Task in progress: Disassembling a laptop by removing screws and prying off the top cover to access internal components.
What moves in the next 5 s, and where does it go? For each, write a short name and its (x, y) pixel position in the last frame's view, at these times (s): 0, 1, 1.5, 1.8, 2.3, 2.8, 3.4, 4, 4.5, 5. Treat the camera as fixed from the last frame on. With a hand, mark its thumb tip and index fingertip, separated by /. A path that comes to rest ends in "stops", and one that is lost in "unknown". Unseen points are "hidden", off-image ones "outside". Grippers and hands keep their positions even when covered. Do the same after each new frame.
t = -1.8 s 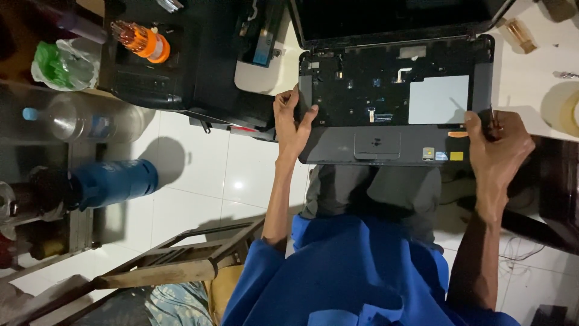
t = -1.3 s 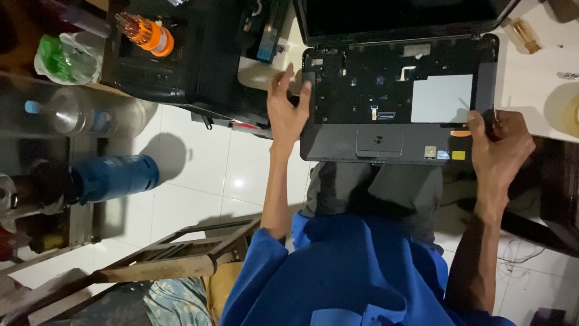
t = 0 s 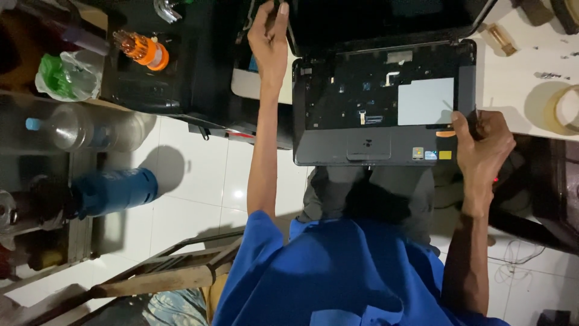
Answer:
open black laptop without keyboard: (385, 80) (376, 70) (383, 76) (386, 73) (388, 67) (388, 66) (388, 67) (386, 70) (390, 76) (388, 77)
thin orange-handled screwdriver: (479, 123) (476, 125) (483, 136) (494, 134) (499, 128) (500, 126) (496, 127) (497, 129) (504, 131) (498, 131)
left hand: (283, 17)/(285, 6) (283, 19)/(278, 10) (309, 135)/(297, 115) (308, 138)/(297, 111) (304, 130)/(295, 107) (298, 126)/(291, 104) (299, 127)/(292, 106) (298, 128)/(292, 107) (305, 131)/(300, 110) (305, 132)/(301, 112)
right hand: (455, 111)/(477, 137) (454, 119)/(470, 126) (470, 132)/(476, 135) (472, 131)/(476, 129) (479, 127)/(481, 127) (483, 130)/(485, 122) (475, 130)/(483, 121) (471, 132)/(480, 123) (482, 132)/(481, 120) (477, 135)/(480, 120)

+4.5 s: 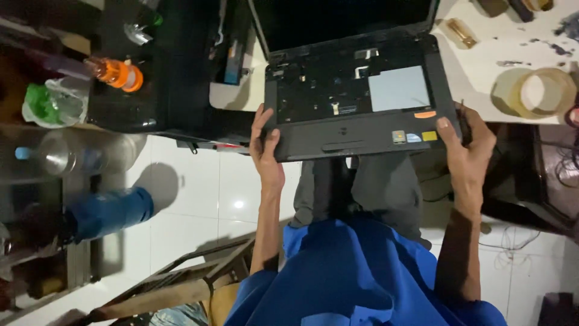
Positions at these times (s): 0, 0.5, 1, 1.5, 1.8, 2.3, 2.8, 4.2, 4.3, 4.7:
thin orange-handled screwdriver: (464, 114) (459, 115) (461, 114) (458, 116) (461, 114) (459, 113) (459, 115) (444, 134) stops
right hand: (443, 117)/(444, 106) (439, 121)/(443, 106) (441, 121)/(448, 105) (438, 120)/(444, 108) (444, 119)/(446, 104) (441, 118)/(447, 102) (440, 119)/(447, 104) (422, 133)/(442, 121) (422, 136)/(442, 121) (426, 131)/(436, 125)

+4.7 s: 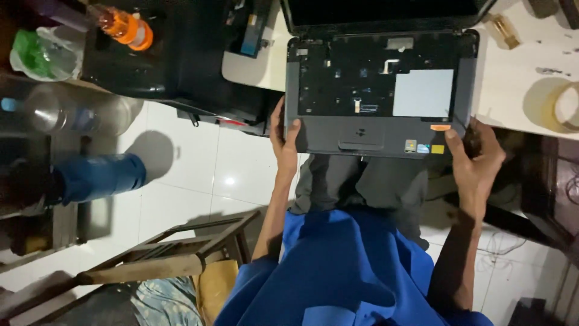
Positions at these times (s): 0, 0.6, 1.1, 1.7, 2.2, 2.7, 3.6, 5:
open black laptop without keyboard: (380, 62) (382, 64) (383, 65) (382, 62) (372, 58) (371, 60) (392, 60) (392, 60)
thin orange-handled screwdriver: (470, 132) (469, 133) (470, 134) (470, 132) (470, 137) (468, 136) (453, 100) (457, 80)
small metal bracket: (265, 43) (265, 43) (265, 43) (265, 43) (322, 66) (406, 100) (421, 89) (408, 76)
left hand: (296, 121)/(283, 99) (296, 122)/(285, 100) (296, 124)/(285, 102) (277, 95)/(270, 80) (269, 39)/(269, 37) (409, 102)/(415, 87) (417, 91)/(423, 80) (400, 82)/(406, 69)
right hand: (452, 130)/(461, 125) (451, 128)/(455, 130) (451, 130)/(456, 132) (451, 130)/(455, 127) (444, 131)/(466, 121) (450, 130)/(468, 121) (423, 93)/(429, 87) (477, 77)/(451, 75)

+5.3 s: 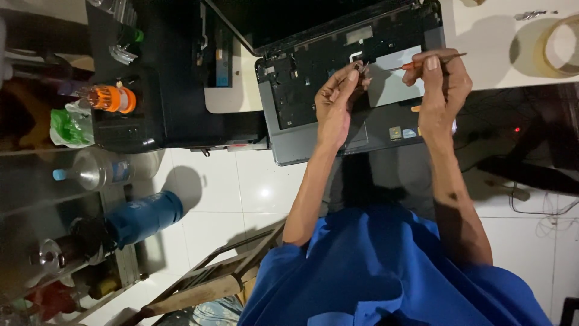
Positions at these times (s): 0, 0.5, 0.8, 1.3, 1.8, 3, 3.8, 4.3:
thin orange-handled screwdriver: (414, 64) (408, 64) (411, 64) (410, 65) (402, 66) (391, 65) stops
small metal bracket: (363, 72) (365, 73) (367, 75) (371, 75) (279, 73) (284, 52) stops
left hand: (354, 79)/(358, 64) (357, 79)/(359, 69) (363, 76)/(365, 69) (371, 77)/(370, 68) (276, 76)/(268, 59) (281, 60)/(281, 50) (284, 60)/(282, 51) (283, 58)/(282, 45)
right hand: (431, 59)/(415, 61) (424, 62)/(410, 59) (430, 56)/(412, 61) (430, 56)/(414, 60) (419, 62)/(406, 62) (408, 59)/(397, 63) stops

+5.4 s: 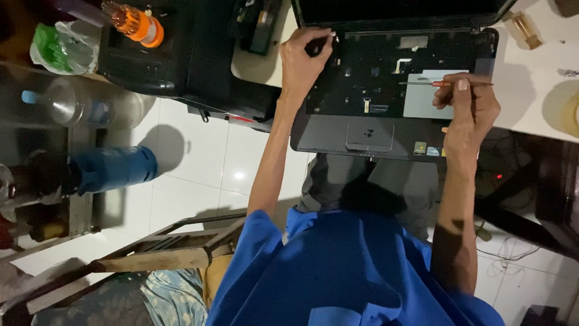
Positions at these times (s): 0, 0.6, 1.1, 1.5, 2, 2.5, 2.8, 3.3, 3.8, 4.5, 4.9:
thin orange-handled screwdriver: (443, 83) (441, 83) (441, 83) (441, 84) (441, 84) (437, 83) (435, 83) (437, 84) (448, 88) (478, 149) (503, 145)
small metal bracket: (334, 35) (337, 35) (338, 36) (341, 36) (327, 45) stops
left hand: (330, 40)/(332, 32) (333, 36)/(335, 30) (332, 38)/(336, 32) (316, 53)/(342, 34) (268, 55)/(277, 50) (280, 58)/(292, 67) (280, 57)/(291, 66) (280, 59)/(293, 68) (277, 59)/(292, 64) (300, 45)/(289, 18) (298, 73)/(284, 47)
right hand: (463, 81)/(445, 81) (461, 80)/(444, 81) (461, 81)/(445, 81) (461, 80)/(445, 81) (459, 83)/(443, 84) (455, 81)/(442, 82) (454, 83)/(441, 82) (455, 82)/(442, 83) (478, 79)/(456, 88) (461, 140)/(472, 161) (489, 135)/(493, 157)

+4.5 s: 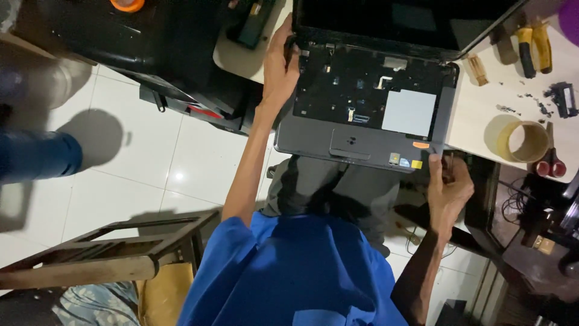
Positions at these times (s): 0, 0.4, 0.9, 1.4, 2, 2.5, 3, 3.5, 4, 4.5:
open black laptop without keyboard: (373, 76) (376, 86) (387, 100) (384, 102) (385, 106) (384, 107) (383, 108) (379, 106) (385, 105) (384, 105)
thin orange-handled screwdriver: (447, 166) (463, 164) (480, 159) (366, 113) (352, 111) (375, 109) (360, 108) (356, 106) (352, 105) (363, 105)
small metal bracket: (330, 47) (330, 47) (330, 47) (330, 47) (325, 100) (340, 97) (327, 101) (324, 100) (318, 99) (333, 96)
left hand: (295, 47)/(290, 17) (293, 74)/(285, 45) (294, 107)/(282, 85) (293, 117)/(285, 97) (294, 123)/(288, 104) (293, 126)/(286, 104) (293, 125)/(286, 104) (285, 118)/(285, 111) (315, 120)/(311, 103) (310, 121)/(301, 102)
right hand: (435, 157)/(439, 176) (454, 154)/(453, 174) (442, 139)/(443, 142) (345, 108)/(348, 102) (338, 103)/(340, 103) (359, 94)/(360, 101) (342, 98)/(347, 105) (340, 99)/(345, 105) (334, 98)/(341, 107) (348, 95)/(352, 104)

